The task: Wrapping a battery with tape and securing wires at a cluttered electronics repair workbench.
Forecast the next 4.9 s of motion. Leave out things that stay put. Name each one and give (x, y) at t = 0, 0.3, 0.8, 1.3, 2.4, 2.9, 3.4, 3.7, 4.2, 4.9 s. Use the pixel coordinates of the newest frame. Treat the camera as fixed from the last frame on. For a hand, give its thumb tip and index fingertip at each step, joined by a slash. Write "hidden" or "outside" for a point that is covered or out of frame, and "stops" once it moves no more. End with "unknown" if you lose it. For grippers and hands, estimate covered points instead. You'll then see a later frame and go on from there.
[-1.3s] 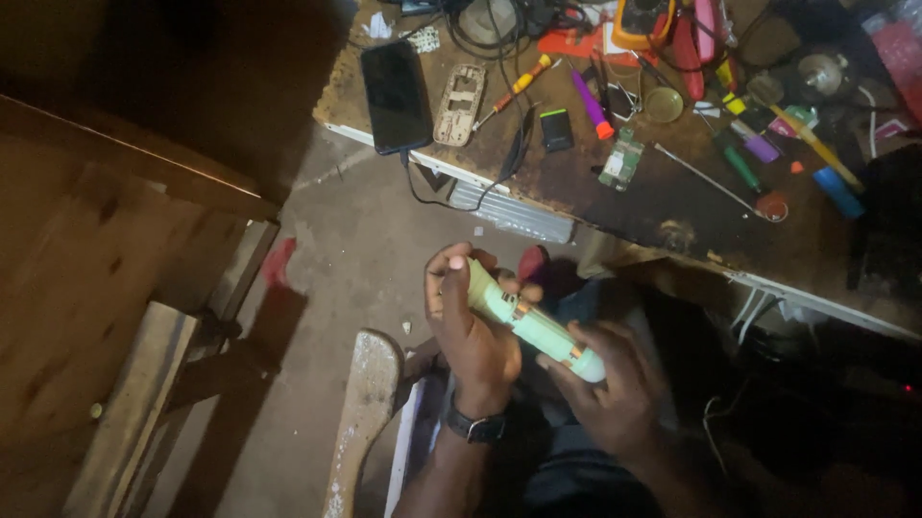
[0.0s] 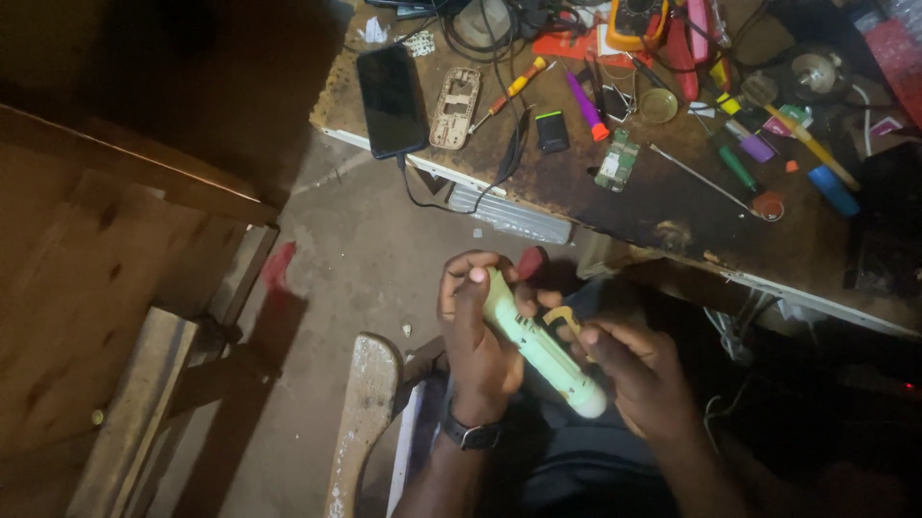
mint green flashlight: (542, 348) (540, 360) (543, 366) (545, 370) (534, 350) (529, 339) (525, 342) (517, 339) (508, 340) (504, 336)
copper-colored flashlight trim clip: (572, 334) (582, 342) (589, 368) (575, 382) (550, 362) (547, 354) (542, 356) (538, 358) (525, 362) (526, 356)
left hand: (480, 271)/(495, 264) (480, 274)/(494, 267) (487, 273)/(502, 270) (501, 278)/(512, 275) (498, 263)/(506, 261) (477, 262)/(491, 255) (469, 270)/(485, 260) (454, 283)/(472, 269) (445, 297)/(461, 283) (438, 282)/(456, 268)
right hand: (588, 336)/(571, 328) (589, 340)/(560, 340) (614, 373)/(591, 353) (582, 396)/(570, 367) (569, 391)/(554, 350) (582, 364)/(536, 363) (583, 357)/(534, 361) (568, 388)/(531, 367) (557, 391)/(530, 364) (595, 342)/(521, 352)

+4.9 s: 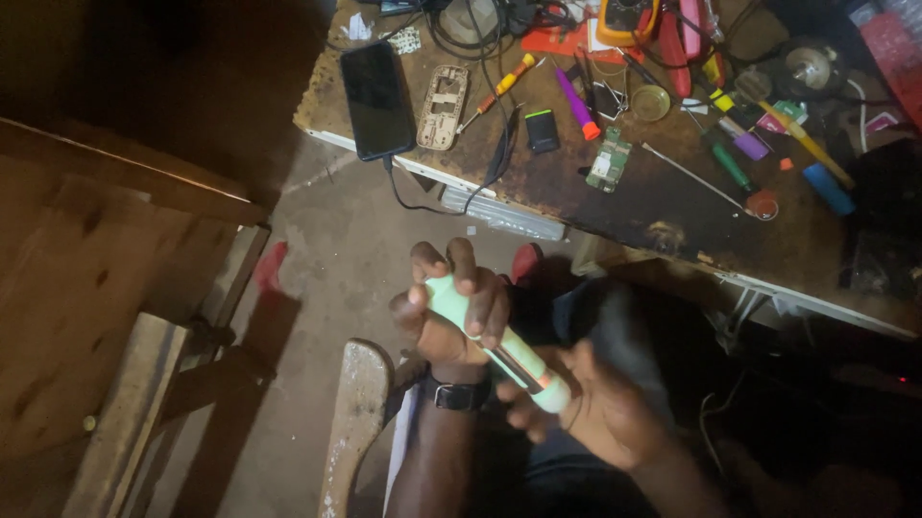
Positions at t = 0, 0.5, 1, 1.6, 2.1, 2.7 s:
mint green flashlight: (493, 344) (458, 342) (474, 339) (522, 320) stops
copper-colored flashlight trim clip: (516, 364) (474, 357) (493, 356) (550, 339) (542, 338) hidden
left hand: (422, 291)/(440, 277) (380, 286)/(394, 272) (399, 287)/(415, 267) (452, 285)/(483, 246) (460, 272)/(483, 243) (482, 277)/(505, 261)
right hand: (586, 346)/(512, 356) (680, 303)/(550, 287) (533, 307)/(519, 278) (533, 367)/(543, 339) (533, 362)/(539, 332) (530, 337)/(534, 329)

